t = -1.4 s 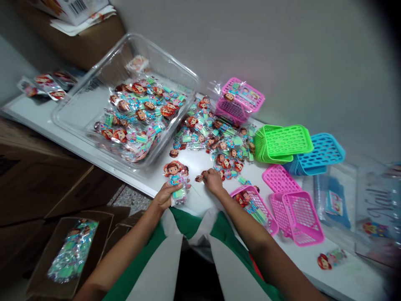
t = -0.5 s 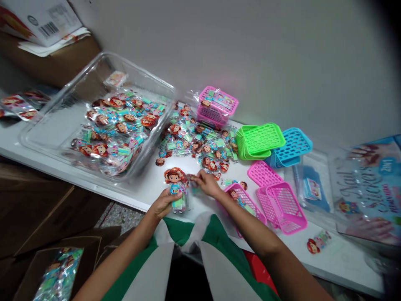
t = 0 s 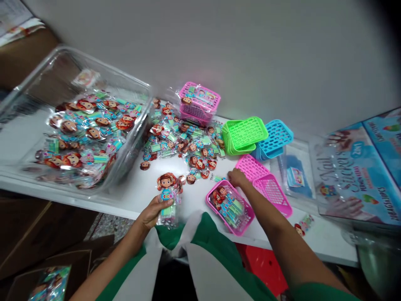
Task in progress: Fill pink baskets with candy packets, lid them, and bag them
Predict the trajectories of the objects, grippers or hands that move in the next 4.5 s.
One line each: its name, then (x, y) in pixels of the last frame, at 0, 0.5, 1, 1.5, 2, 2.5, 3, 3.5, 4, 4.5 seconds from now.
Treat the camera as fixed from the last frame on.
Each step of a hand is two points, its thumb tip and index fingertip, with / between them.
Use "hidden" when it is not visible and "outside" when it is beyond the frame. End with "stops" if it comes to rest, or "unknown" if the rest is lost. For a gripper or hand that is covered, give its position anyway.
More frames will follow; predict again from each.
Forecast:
bunch of doll-print candy packets: (169, 199) (176, 195) (171, 191) (175, 196) (180, 195) (172, 198) (169, 201) (167, 201) (165, 202) (164, 200)
left hand: (174, 202)/(177, 196) (181, 202)/(183, 196) (177, 192)/(179, 186) (179, 196)/(181, 193) (185, 200)/(186, 192) (176, 197)/(178, 192) (173, 197)/(176, 191) (172, 201)/(174, 195) (168, 200)/(173, 193) (168, 199)/(172, 193)
right hand: (230, 181)/(230, 177) (202, 185)/(199, 185) (207, 165)/(203, 159) (213, 165)/(207, 161) (189, 180)/(187, 185) (209, 154)/(209, 151) (193, 175)/(190, 173) (192, 177)/(189, 174) (202, 163)/(200, 160) (184, 179)/(182, 180)

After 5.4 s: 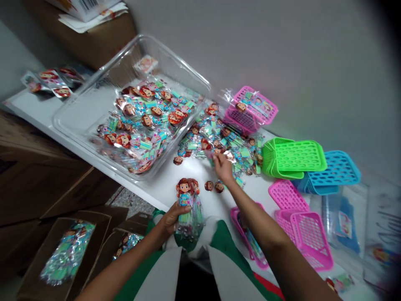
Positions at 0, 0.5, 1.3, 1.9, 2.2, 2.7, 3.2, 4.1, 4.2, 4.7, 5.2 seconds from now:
bunch of doll-print candy packets: (188, 206) (192, 212) (196, 207) (199, 209) (199, 208) (201, 212) (197, 212) (189, 207) (187, 207) (182, 204) (181, 205)
left hand: (191, 209)/(195, 203) (197, 214)/(200, 203) (199, 209)/(203, 198) (201, 212)/(203, 201) (201, 211)/(203, 204) (202, 213)/(207, 203) (196, 210)/(200, 205) (189, 209)/(194, 201) (187, 206)/(192, 199) (183, 202)/(187, 194) (178, 203)/(185, 194)
right hand: (213, 159)/(210, 159) (223, 188)/(219, 184) (216, 186)/(217, 186) (238, 188)/(236, 188) (244, 184)/(245, 185) (214, 184)/(212, 188) (232, 188)/(230, 184) (200, 199)/(197, 196) (196, 201)/(193, 200) (192, 197)/(191, 201) (197, 196)/(202, 194)

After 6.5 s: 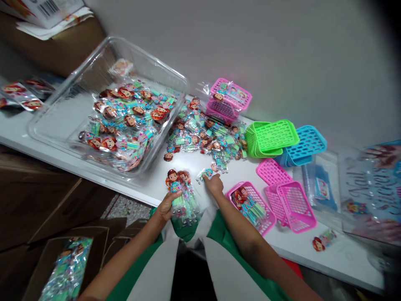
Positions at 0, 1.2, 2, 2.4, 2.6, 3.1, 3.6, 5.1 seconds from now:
bunch of doll-print candy packets: (182, 195) (186, 194) (196, 194) (207, 192) (212, 204) (221, 213) (279, 207) (258, 205)
doll-print candy packet: (207, 172) (199, 180) (211, 183) hidden hidden hidden hidden hidden
left hand: (181, 192)/(184, 187) (185, 191)/(188, 187) (195, 195)/(199, 189) (213, 199)/(212, 187) (220, 219)/(218, 204) (230, 222)/(228, 210) (270, 228)/(266, 212) (257, 213)/(262, 200)
right hand: (205, 175)/(213, 177) (201, 189)/(200, 187) (207, 193)/(206, 188) (219, 187)/(213, 188) (226, 204)/(216, 204) (221, 233)/(219, 210) unknown

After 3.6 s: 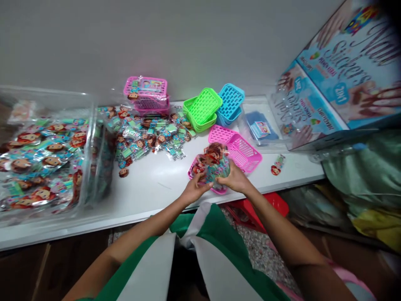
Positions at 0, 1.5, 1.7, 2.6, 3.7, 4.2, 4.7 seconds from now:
bunch of doll-print candy packets: (214, 164) (211, 170) (212, 172) (214, 173) (210, 172) stops
left hand: (212, 183)/(210, 173) (211, 177)/(212, 165) (213, 176)/(215, 164) (214, 182)/(218, 167) (208, 185)/(211, 164) (203, 177)/(200, 156) (199, 173)/(193, 156)

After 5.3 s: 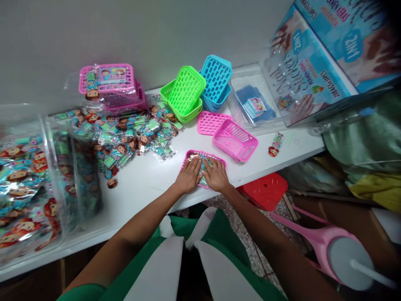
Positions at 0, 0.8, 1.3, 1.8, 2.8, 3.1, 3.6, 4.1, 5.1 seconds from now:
bunch of doll-print candy packets: (202, 170) (188, 173) (184, 175) (190, 174) (190, 177) (189, 179) (189, 176) (190, 176) (197, 173)
pink plastic basket: (204, 170) (195, 171) (192, 172) (195, 172) (196, 173) (193, 174) (194, 172) stops
right hand: (203, 171)/(204, 159) (191, 172)/(195, 158) (191, 166)/(196, 154) (193, 181)/(194, 160) (194, 188)/(194, 161) (196, 175)/(194, 160) (195, 183)/(195, 161) (193, 182)/(195, 161) (204, 146)/(201, 139)

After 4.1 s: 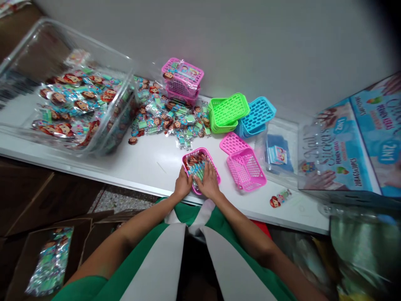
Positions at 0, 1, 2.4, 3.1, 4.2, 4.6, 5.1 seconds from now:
bunch of doll-print candy packets: (198, 169) (205, 170) (210, 171) hidden (194, 164) hidden hidden
pink perforated lid: hidden hidden (243, 144) (202, 170) (219, 171) (202, 172) (200, 171)
left hand: (192, 175)/(186, 164) (207, 175)/(211, 162) (222, 153)/(223, 148) (192, 165)/(186, 160) (199, 162)/(201, 157) (190, 163)/(182, 158) (187, 165)/(181, 158)
right hand: (195, 176)/(206, 162) (222, 154)/(222, 148) (250, 143)/(249, 142) (212, 158)/(209, 157) (224, 164)/(221, 159) (213, 164)/(214, 161) (209, 165)/(209, 155)

